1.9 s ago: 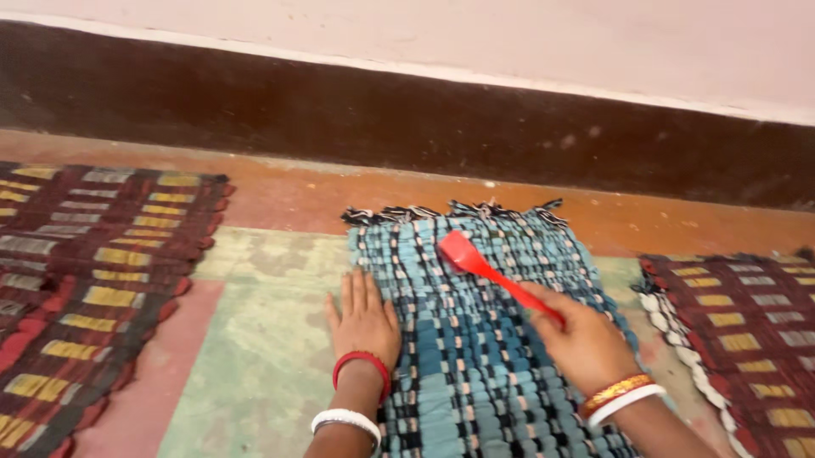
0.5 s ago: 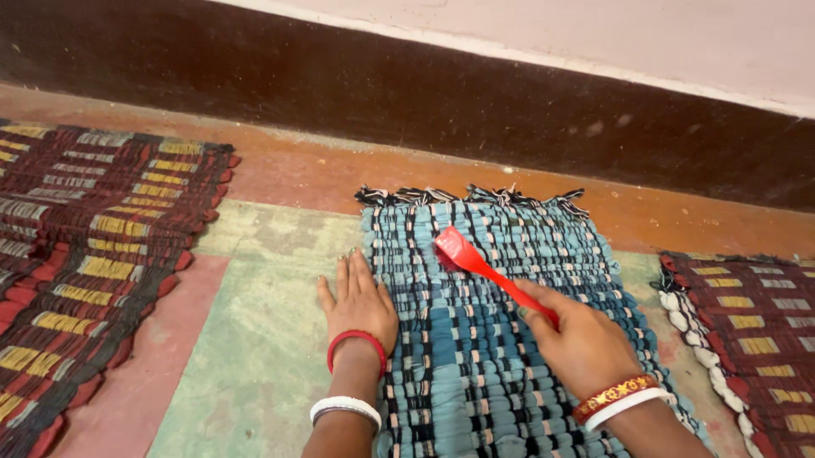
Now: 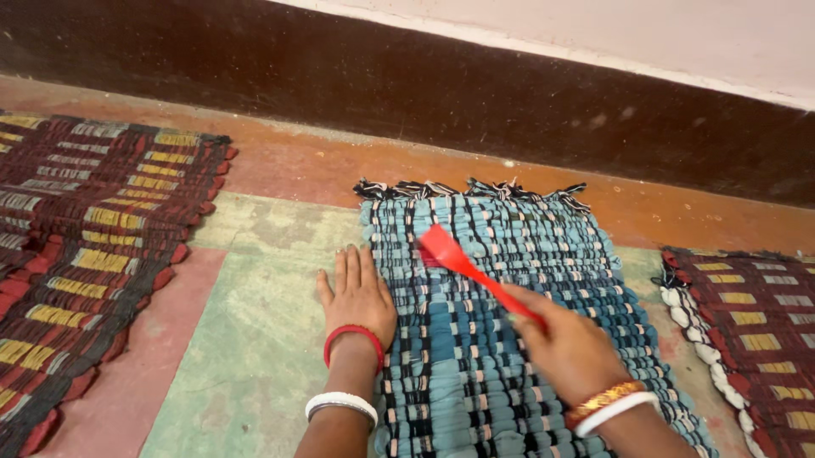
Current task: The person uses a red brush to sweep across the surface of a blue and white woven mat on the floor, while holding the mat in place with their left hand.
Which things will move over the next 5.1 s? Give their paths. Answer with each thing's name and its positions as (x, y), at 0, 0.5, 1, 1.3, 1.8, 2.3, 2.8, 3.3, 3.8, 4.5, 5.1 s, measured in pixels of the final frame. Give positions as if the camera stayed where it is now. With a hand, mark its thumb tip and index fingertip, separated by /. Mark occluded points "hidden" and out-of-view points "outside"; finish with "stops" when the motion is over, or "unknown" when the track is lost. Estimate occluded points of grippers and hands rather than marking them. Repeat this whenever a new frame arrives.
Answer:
red plastic brush: (475, 274) (417, 274) (438, 266) (458, 272) (442, 267) (515, 278) (514, 271) (542, 273) (597, 274) (583, 272) (594, 270)
left hand: (379, 279)/(361, 246) (378, 280)/(354, 245) (378, 279)/(356, 243) (377, 278)/(363, 245) (381, 282)/(364, 247) (381, 278)/(364, 246) (388, 285)/(377, 254) stops
right hand: (516, 323)/(512, 294) (457, 329)/(451, 291) (475, 317)/(471, 279) (501, 326)/(494, 297) (479, 317)/(478, 283) (563, 332)/(551, 293) (552, 314)/(551, 286) (583, 320)/(577, 292) (633, 320)/(630, 288) (618, 314)/(616, 280) (637, 316)/(632, 289)

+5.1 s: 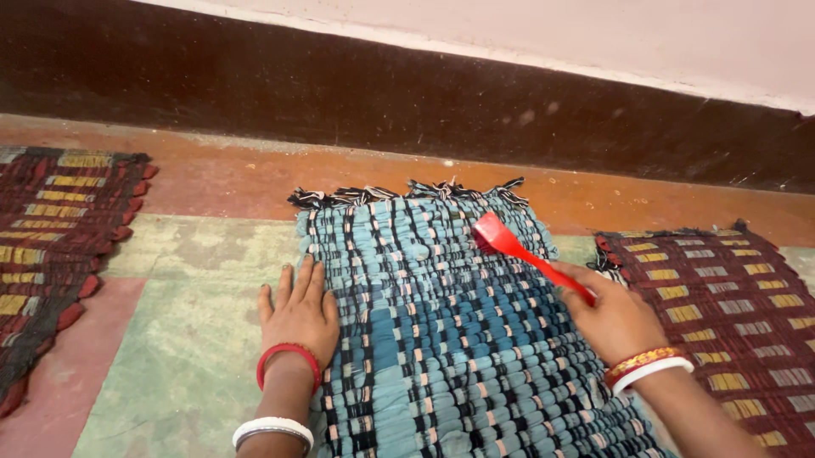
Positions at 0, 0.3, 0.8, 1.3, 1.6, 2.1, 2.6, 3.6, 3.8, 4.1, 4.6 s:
red plastic brush: (528, 257) (491, 264) (485, 261) (552, 257) (499, 261) (557, 262) (572, 269) (539, 260) (542, 270) (593, 269) (608, 271)
right hand: (569, 298)/(564, 273) (536, 310)/(528, 281) (523, 308)/(517, 279) (584, 293)/(584, 269) (537, 300)/(530, 274) (596, 300)/(594, 275) (614, 310)/(610, 280) (581, 304)/(578, 280) (583, 310)/(576, 282) (627, 306)/(625, 280) (643, 309)/(641, 286)

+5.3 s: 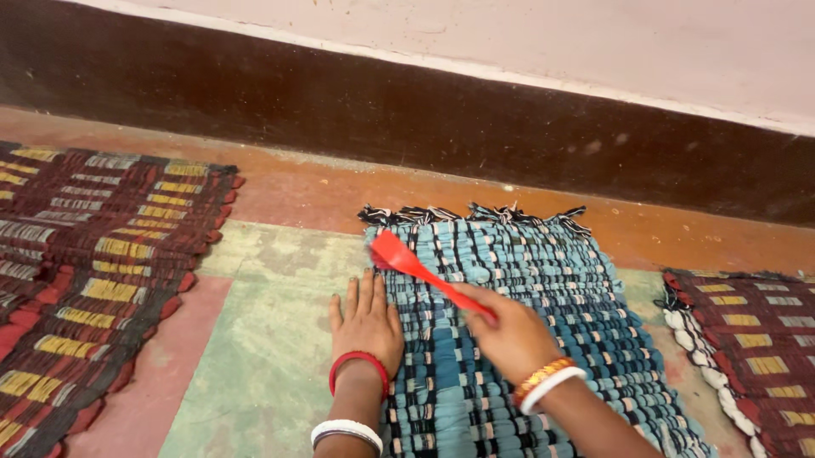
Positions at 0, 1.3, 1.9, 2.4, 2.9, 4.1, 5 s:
red plastic brush: (428, 276) (430, 275) (464, 268) (505, 282) (463, 277) (590, 278) (538, 280)
left hand: (391, 307)/(375, 276) (391, 299)/(367, 267) (392, 297)/(356, 264) (390, 298)/(366, 265) (388, 300)/(376, 266) stops
right hand: (468, 315)/(460, 291) (470, 318)/(464, 286) (499, 310)/(500, 285) (546, 322)/(539, 295) (507, 320)/(497, 297) (632, 323)/(627, 294) (578, 320)/(568, 294)

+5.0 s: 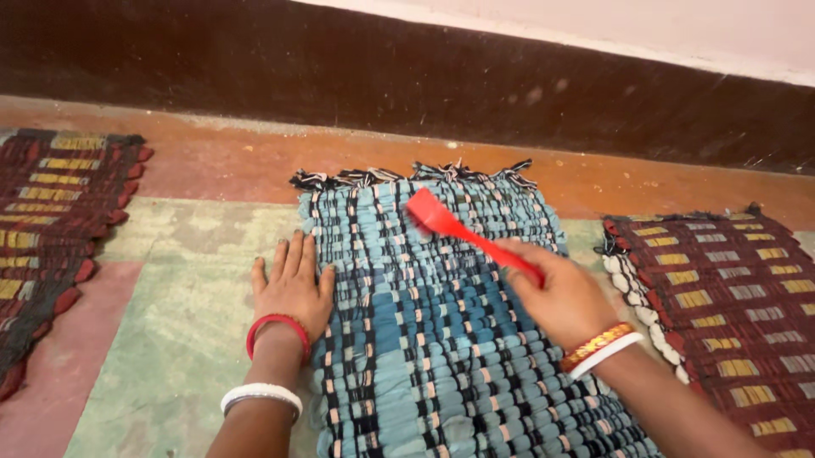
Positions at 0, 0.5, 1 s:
red plastic brush: (469, 235) (531, 235) (536, 240)
right hand: (507, 272)/(499, 247) (570, 275)/(564, 252) (575, 275)/(569, 251)

